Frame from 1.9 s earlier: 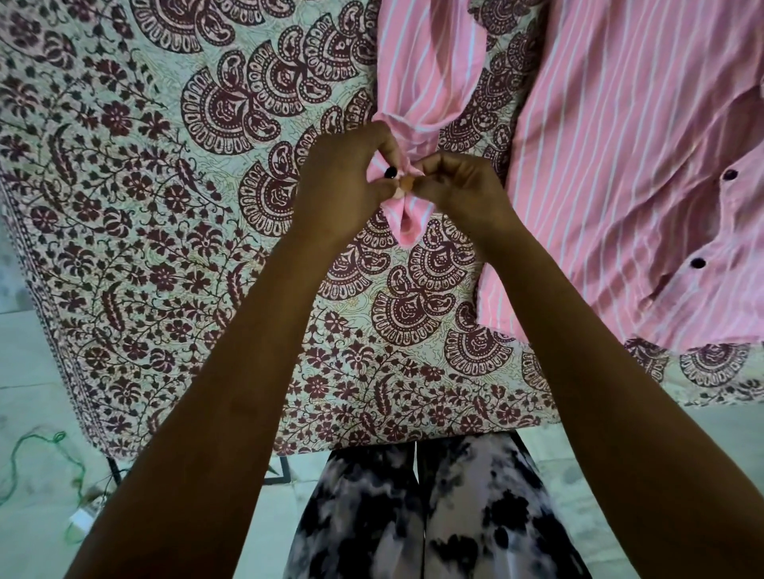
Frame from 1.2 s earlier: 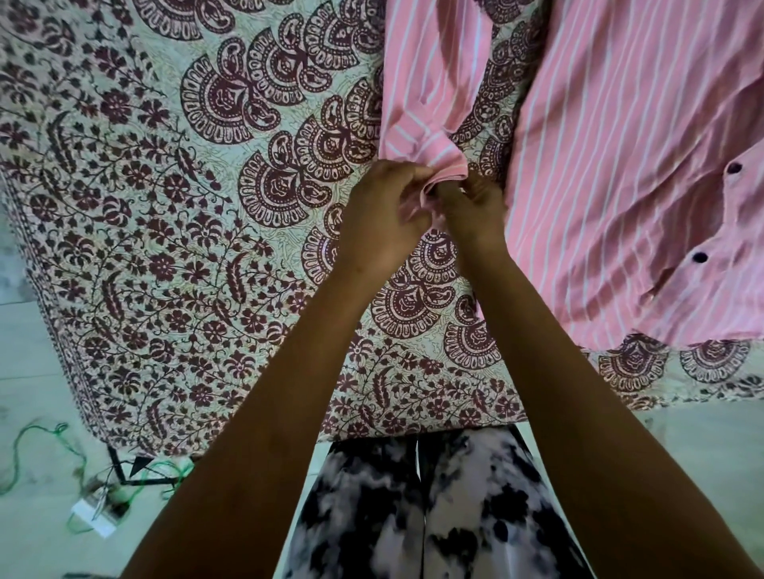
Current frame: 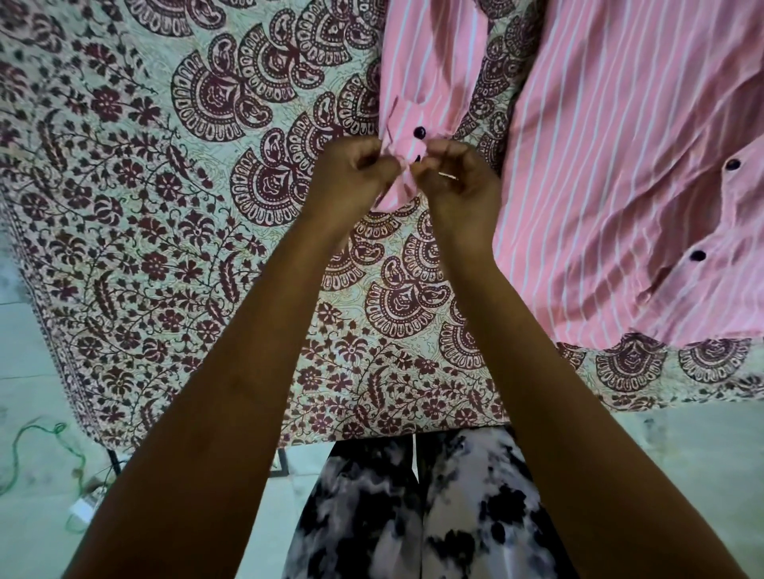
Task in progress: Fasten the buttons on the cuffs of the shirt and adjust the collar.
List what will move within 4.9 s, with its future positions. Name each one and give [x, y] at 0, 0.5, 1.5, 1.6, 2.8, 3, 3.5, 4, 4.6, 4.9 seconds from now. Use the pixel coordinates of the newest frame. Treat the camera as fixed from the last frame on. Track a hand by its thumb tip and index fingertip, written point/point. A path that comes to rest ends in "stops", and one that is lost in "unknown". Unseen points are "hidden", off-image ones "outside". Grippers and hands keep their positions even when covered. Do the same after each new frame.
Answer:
pink striped shirt: [642, 137] [639, 140] [642, 141] [643, 141] [649, 70] [704, 29] [740, 13] [740, 13] outside outside
left hand: [396, 166]/[403, 159] [403, 128]/[375, 166] [369, 128]/[363, 115] [368, 125]/[366, 110] [256, 194]/[233, 181] [238, 192]/[213, 158] outside outside outside outside
right hand: [417, 173]/[426, 151] [410, 158]/[407, 157] [389, 155]/[388, 154] [388, 151]/[385, 150] [317, 235]/[315, 228] [365, 203]/[364, 192] outside outside outside outside

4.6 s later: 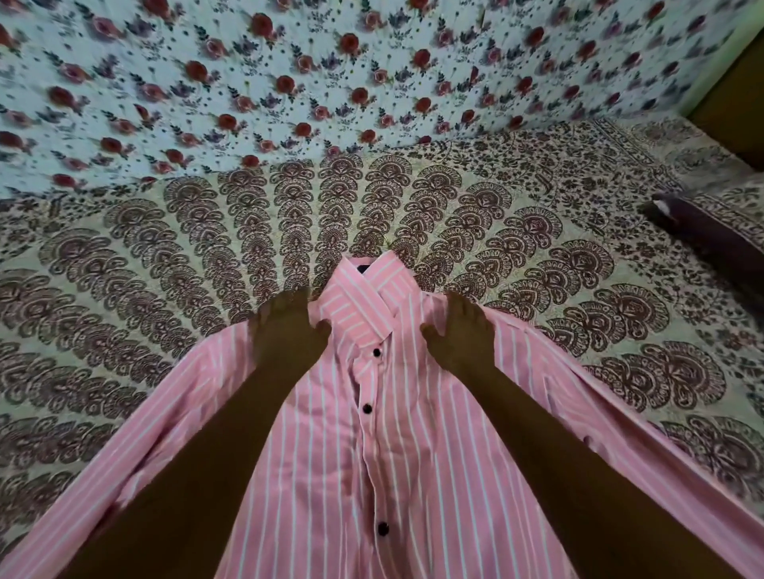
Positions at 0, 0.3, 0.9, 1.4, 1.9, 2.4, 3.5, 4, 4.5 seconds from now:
pink striped shirt: [382, 448] [375, 450] outside outside outside outside outside outside outside
black hanger with gold hook: [363, 269] [363, 275] [396, 418] [393, 461] [379, 494] [390, 505] [387, 491] [381, 524] [381, 501]
left hand: [324, 322]/[304, 290] [315, 321]/[297, 311] [289, 476]/[289, 423] [272, 554]/[269, 485] [260, 568]/[264, 496] [261, 567]/[270, 496] [262, 567]/[277, 514] [280, 521]/[301, 485] [327, 414]/[342, 426]
right hand: [425, 323]/[451, 293] [440, 324]/[456, 311] [419, 472]/[469, 404] [487, 519]/[478, 510] [504, 530]/[470, 463] [472, 482]/[464, 487] [430, 449]/[448, 461] [428, 514]/[406, 481] [430, 495]/[420, 491]

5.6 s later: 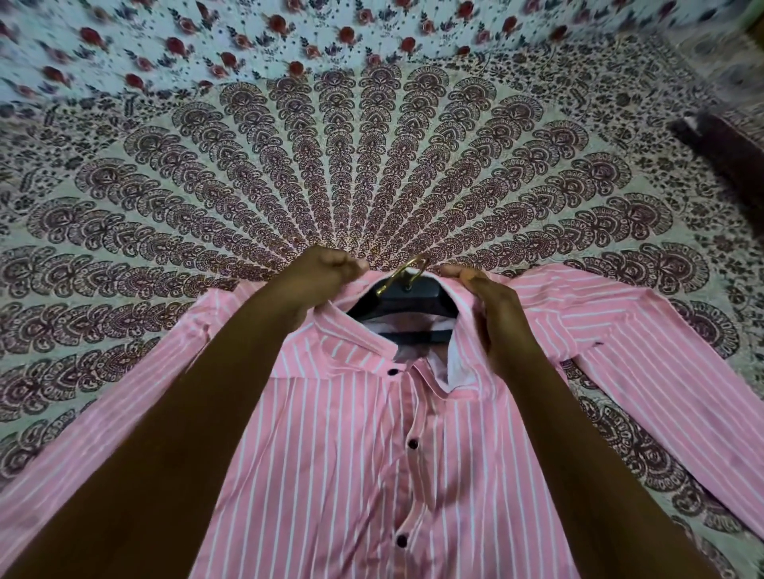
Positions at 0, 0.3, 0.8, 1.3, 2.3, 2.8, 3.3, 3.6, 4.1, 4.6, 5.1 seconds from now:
pink striped shirt: [403, 460] [403, 464] [403, 479] [402, 480] outside hidden hidden hidden hidden hidden hidden
left hand: [368, 264]/[365, 282] [361, 293]/[345, 301] [321, 356]/[330, 350] [372, 391]/[345, 361] unknown
right hand: [455, 280]/[437, 272] [455, 274]/[436, 278] [456, 266]/[436, 272] [478, 301]/[459, 301] unknown

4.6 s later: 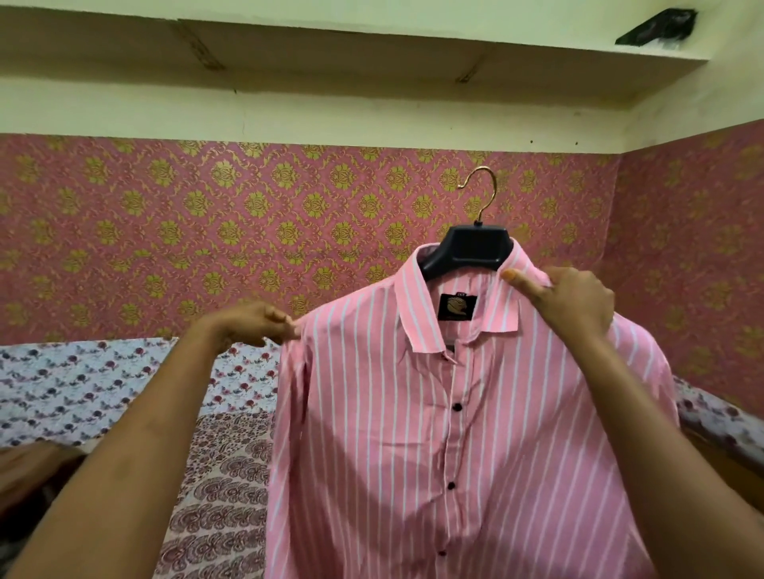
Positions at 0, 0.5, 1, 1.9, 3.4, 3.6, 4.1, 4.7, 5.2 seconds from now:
pink striped shirt: [454, 448] [459, 450] [433, 440] [414, 428] [399, 437] [399, 435] [417, 431] [410, 438] [419, 443]
black hanger with gold hook: [474, 245] [465, 245] [441, 236] [407, 223] [402, 242] [407, 247] [414, 237] [416, 247] [419, 249]
left hand: [295, 336]/[294, 341] [282, 356]/[285, 354] [396, 283]/[380, 282] [364, 270]/[358, 263] [355, 280]/[348, 278] [362, 281]/[351, 282] [374, 270]/[362, 271] [371, 283]/[359, 286] [374, 287]/[362, 288]
right hand: [503, 273]/[547, 300] [494, 273]/[540, 301] [468, 265]/[515, 288] [620, 266]/[613, 298] [530, 318]/[540, 321] [517, 328]/[542, 327] [514, 319]/[527, 325] [551, 301]/[537, 320] [551, 273]/[539, 283]

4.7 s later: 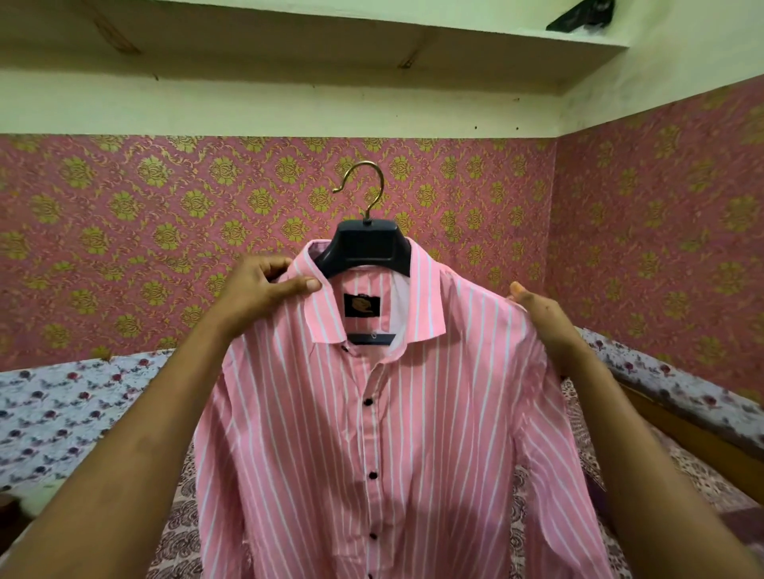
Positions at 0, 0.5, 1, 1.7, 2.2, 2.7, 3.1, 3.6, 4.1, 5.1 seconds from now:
pink striped shirt: [376, 442] [385, 447] [376, 458] [368, 484] [438, 484] outside hidden hidden hidden hidden
black hanger with gold hook: [366, 241] [369, 243] [384, 265] [399, 293] [475, 242] hidden hidden hidden hidden hidden
left hand: [320, 283]/[309, 288] [325, 287]/[312, 290] [322, 319]/[318, 304] [315, 328]/[311, 325] [389, 285]/[384, 284] outside unknown
right hand: [505, 287]/[493, 307] [502, 259]/[492, 270] [430, 290]/[468, 306] [452, 337]/[488, 350] [531, 312]/[601, 317] unknown

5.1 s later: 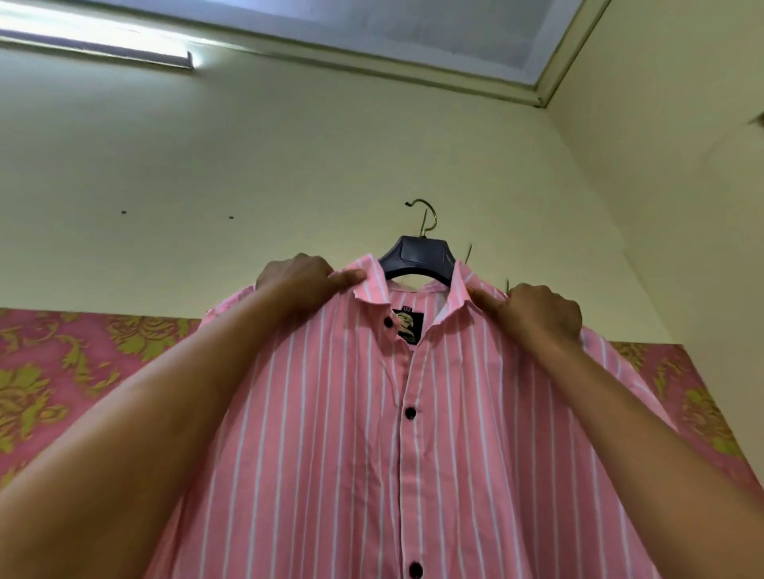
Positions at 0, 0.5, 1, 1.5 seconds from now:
pink striped shirt: [408, 460] [420, 434] [434, 469] outside
black hanger with gold hook: [419, 254] [419, 263] [423, 268] [436, 271]
left hand: [364, 273]/[320, 296] [369, 269]/[327, 288] [364, 285]/[333, 283] [360, 504]/[342, 447]
right hand: [468, 288]/[514, 309] [466, 277]/[511, 291] [477, 304]/[515, 297] [534, 524]/[538, 463]

